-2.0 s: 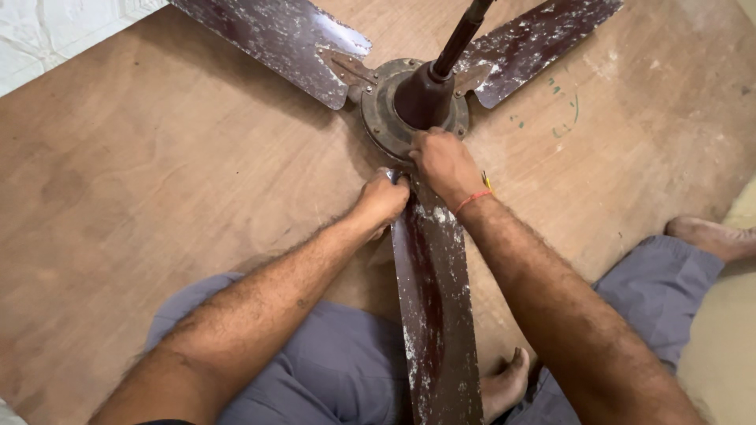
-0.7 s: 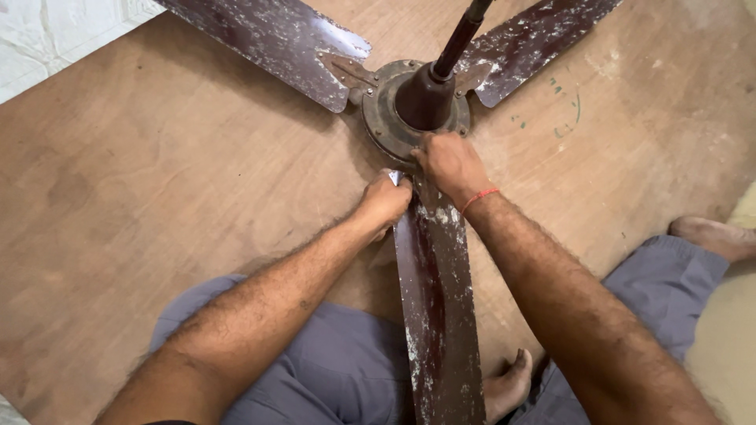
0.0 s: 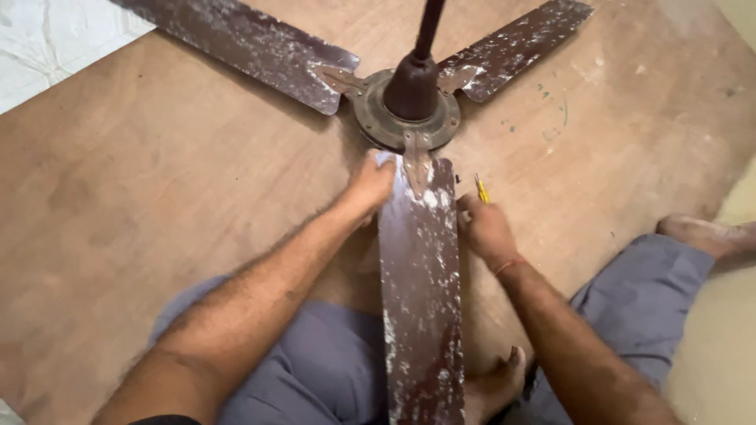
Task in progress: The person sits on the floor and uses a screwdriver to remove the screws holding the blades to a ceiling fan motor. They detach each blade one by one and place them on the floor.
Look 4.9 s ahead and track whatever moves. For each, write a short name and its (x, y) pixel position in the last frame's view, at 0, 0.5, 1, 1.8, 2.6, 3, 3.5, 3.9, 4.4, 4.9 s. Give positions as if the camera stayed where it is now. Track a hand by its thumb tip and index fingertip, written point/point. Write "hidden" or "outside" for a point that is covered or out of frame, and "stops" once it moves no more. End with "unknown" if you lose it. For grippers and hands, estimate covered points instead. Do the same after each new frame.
worn brown fan blade: (421, 289) (381, 249) (110, 177) (86, 192) (65, 168) stops
left hand: (391, 157)/(388, 152) (221, 109)/(237, 114) outside (24, 261)/outside (93, 208)/(35, 221) (96, 200)/(35, 211) (98, 203)/(35, 211) (87, 199)/(22, 214) (90, 201)/(25, 209) (99, 198)/(32, 207)
right hand: (461, 210)/(460, 211) (444, 234)/(451, 236) (441, 241)/(450, 241) (435, 241)/(443, 240) (428, 233)/(438, 220) (357, 213)/(359, 206) (204, 164)/(211, 159) (326, 189)/(333, 185) (434, 179)/(434, 178) (210, 157)/(209, 149)

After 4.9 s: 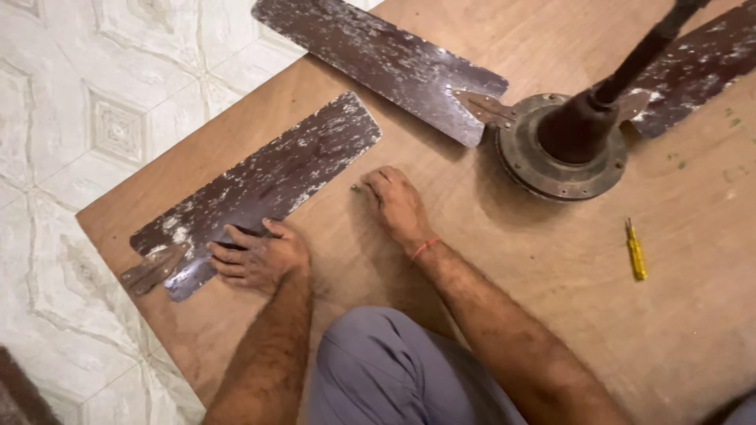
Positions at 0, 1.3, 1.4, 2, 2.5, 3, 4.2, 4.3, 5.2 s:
worn brown fan blade: (697, 73) (697, 73) (697, 73) (713, 50) (753, 102) (682, 332) (564, 352) (564, 352) (586, 337)
ceiling fan motor with downrod: (563, 143) (563, 143) (563, 143) (551, 131) (539, 137) (533, 143) (545, 143) stops
yellow screwdriver: (635, 250) (635, 250) (635, 250) (635, 250) (635, 250) hidden (613, 224) (623, 218) (587, 185)
small metal screw: hidden (310, 200) (305, 215) stops
left hand: (268, 219)/(224, 226) (268, 219)/(223, 225) (266, 218)/(222, 225) (263, 220)/(218, 228) (260, 221)/(216, 227) (257, 218)/(213, 226) (245, 218)/(203, 216) (269, 200)/(232, 189) (560, 202)/(547, 215)
right hand: (363, 189)/(363, 182) (313, 205)/(309, 191) (330, 203)/(330, 185) (686, 100)/(666, 102) (679, 134)/(667, 130) (599, 260)/(592, 260) (621, 247)/(630, 246) (626, 235)/(637, 240) (602, 195)/(597, 179)

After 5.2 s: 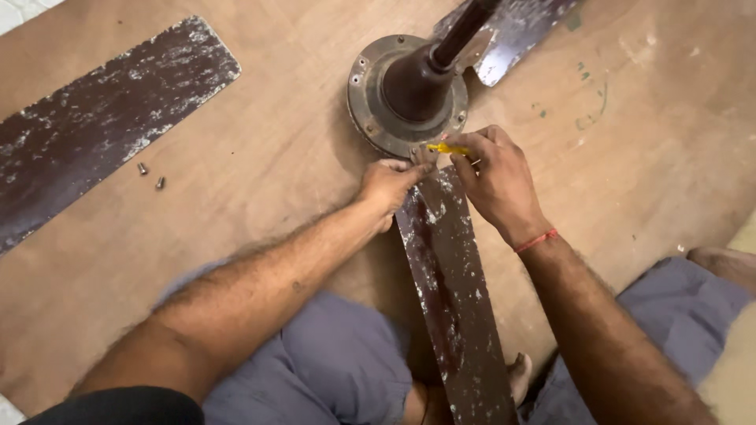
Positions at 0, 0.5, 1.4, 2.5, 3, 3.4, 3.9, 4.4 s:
yellow screwdriver: (449, 149) (432, 155) (425, 154) (426, 157) (430, 156) (458, 155) (454, 152) (449, 152)
right hand: (454, 157)/(450, 141) (449, 160)/(441, 147) (443, 147)/(426, 142) (430, 144)/(442, 142) (442, 144)/(437, 140) (464, 156)/(471, 147) (460, 154)/(465, 146) (462, 138)/(464, 141)

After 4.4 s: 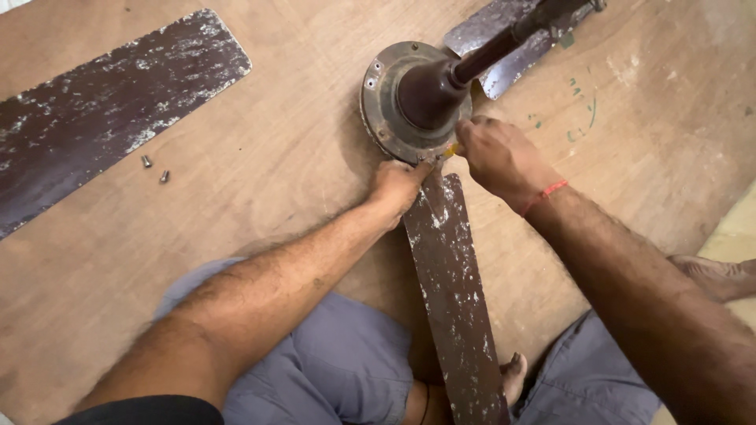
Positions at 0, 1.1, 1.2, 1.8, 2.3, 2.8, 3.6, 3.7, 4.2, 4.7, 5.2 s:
yellow screwdriver: (454, 149) (454, 154) (453, 152) (456, 151) (461, 152) (456, 155) (459, 156) (460, 157) (466, 150) (478, 154) (488, 184)
left hand: (432, 159)/(418, 189) (433, 162)/(419, 188) (433, 164)/(421, 188) (434, 161)/(419, 191) (436, 169)/(423, 186) (435, 171)/(422, 186) (433, 169)/(425, 175) (432, 171)/(426, 180) stops
right hand: (467, 135)/(468, 139) (460, 152)/(476, 152) (467, 150)/(459, 145) (460, 144)/(475, 134) (469, 142)/(482, 152) (466, 149)/(479, 154) (468, 146)/(483, 164) (468, 145)/(481, 163) (461, 152)/(471, 138) (479, 163)/(482, 147) (488, 190)/(503, 186)

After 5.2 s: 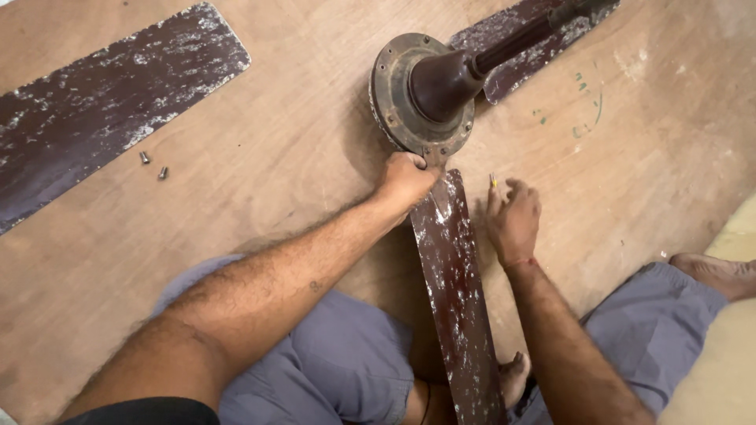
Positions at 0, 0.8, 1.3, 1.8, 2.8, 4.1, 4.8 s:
left hand: (439, 169)/(431, 181) (434, 169)/(429, 181) (435, 169)/(432, 181) (435, 169)/(431, 184) (435, 170)/(431, 182) (395, 144)/(401, 155) (414, 171)/(416, 174)
right hand: (492, 191)/(508, 186) (448, 152)/(442, 140) (446, 147)/(444, 144) (445, 151)/(446, 141) (444, 146)/(453, 151) (444, 135)/(445, 133) (433, 152)/(428, 141)

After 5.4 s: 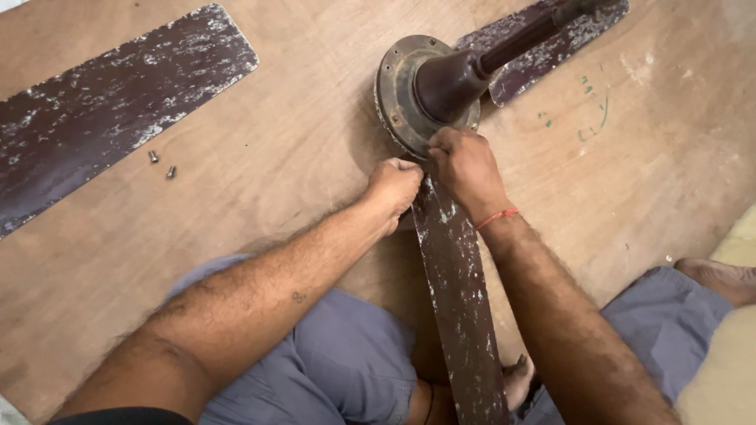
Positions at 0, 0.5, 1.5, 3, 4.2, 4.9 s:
worn brown fan blade: (458, 295) (459, 295) (459, 294) (458, 295) (121, 64) (103, 118)
left hand: (420, 173)/(422, 174) (421, 171)/(420, 172) (423, 177)/(427, 185) (424, 168)/(422, 182) outside (30, 225)/(36, 211)
right hand: (435, 150)/(435, 144) (427, 154)/(433, 142) (440, 150)/(434, 142) (463, 141)/(467, 136) (464, 271)/(473, 272) (443, 255)/(445, 254)

